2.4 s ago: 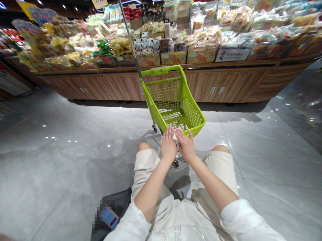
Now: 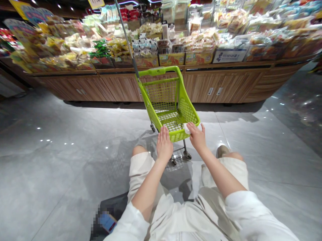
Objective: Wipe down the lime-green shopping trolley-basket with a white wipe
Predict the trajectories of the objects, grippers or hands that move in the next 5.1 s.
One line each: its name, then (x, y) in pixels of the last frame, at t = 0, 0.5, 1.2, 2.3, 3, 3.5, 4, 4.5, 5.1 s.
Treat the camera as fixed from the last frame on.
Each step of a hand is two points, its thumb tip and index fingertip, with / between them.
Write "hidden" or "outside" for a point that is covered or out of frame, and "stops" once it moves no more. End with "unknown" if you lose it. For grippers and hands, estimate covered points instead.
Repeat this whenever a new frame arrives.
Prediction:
white wipe: (187, 129) (191, 126) (199, 126) (176, 134) (183, 133) (173, 136) (178, 133) (195, 127) (200, 126)
right hand: (192, 134)/(185, 125) (196, 132)/(189, 123) (205, 132)/(198, 123) (184, 141)/(174, 132) (191, 138)/(182, 130) (178, 142)/(169, 133) (184, 139)/(178, 129) (200, 135)/(195, 124) (205, 134)/(200, 123)

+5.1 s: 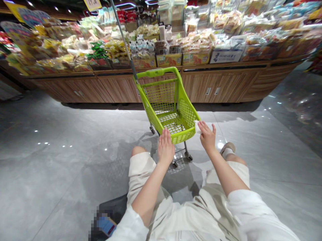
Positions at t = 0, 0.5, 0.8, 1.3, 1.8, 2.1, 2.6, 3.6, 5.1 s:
white wipe: (198, 126) (188, 132) (188, 130) (196, 127) (178, 137) (197, 128) (199, 129) (173, 138) (199, 128)
right hand: (203, 134)/(197, 123) (197, 138)/(187, 129) (190, 137)/(185, 127) (202, 134)/(195, 124) (187, 142)/(176, 134) (203, 137)/(196, 125) (205, 136)/(197, 127) (178, 145)/(170, 136) (206, 134)/(198, 124)

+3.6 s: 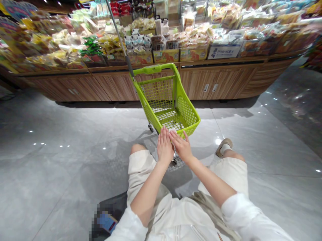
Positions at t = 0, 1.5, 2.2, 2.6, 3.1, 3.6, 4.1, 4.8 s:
white wipe: (171, 135) (197, 125) (199, 125) (171, 136) (192, 128) (196, 127) (174, 136) (175, 136)
right hand: (176, 143)/(168, 134) (204, 131)/(196, 121) (206, 132)/(197, 122) (177, 143)/(168, 133) (197, 134)/(191, 123) (203, 134)/(194, 124) (182, 143)/(171, 133) (183, 142)/(172, 133)

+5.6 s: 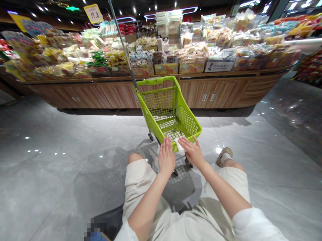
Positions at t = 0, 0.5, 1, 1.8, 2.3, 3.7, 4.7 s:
white wipe: (179, 143) (174, 146) (195, 135) (184, 141) (200, 134) (198, 133) (176, 144)
right hand: (189, 151)/(177, 140) (179, 151)/(172, 139) (200, 141)/(194, 131) (188, 148)/(180, 137) (207, 142)/(199, 131) (205, 140)/(198, 129) (185, 153)/(173, 143)

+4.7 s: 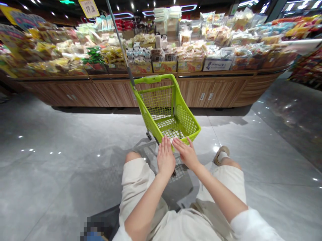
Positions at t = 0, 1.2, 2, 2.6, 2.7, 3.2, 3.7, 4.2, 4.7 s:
white wipe: (174, 143) (173, 147) (179, 143) (177, 141) (187, 139) (172, 144) (183, 139) (198, 132) (191, 137)
right hand: (182, 152)/(171, 142) (177, 152)/(168, 141) (187, 149)/(177, 140) (186, 149)/(175, 141) (197, 144)/(186, 137) (178, 152)/(168, 142) (187, 148)/(178, 136) (206, 140)/(197, 130) (199, 142)/(189, 133)

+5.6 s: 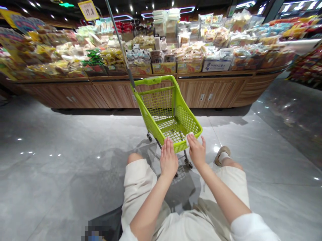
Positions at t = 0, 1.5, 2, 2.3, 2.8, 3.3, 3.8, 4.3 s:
white wipe: (189, 139) (174, 146) (183, 140) (185, 141) (174, 146) (183, 141) (200, 134) (192, 139)
right hand: (192, 146)/(185, 134) (179, 153)/(169, 143) (186, 148)/(179, 137) (196, 148)/(184, 140) (179, 154)/(170, 144) (187, 151)/(179, 139) (206, 141)/(199, 131) (202, 142)/(191, 136)

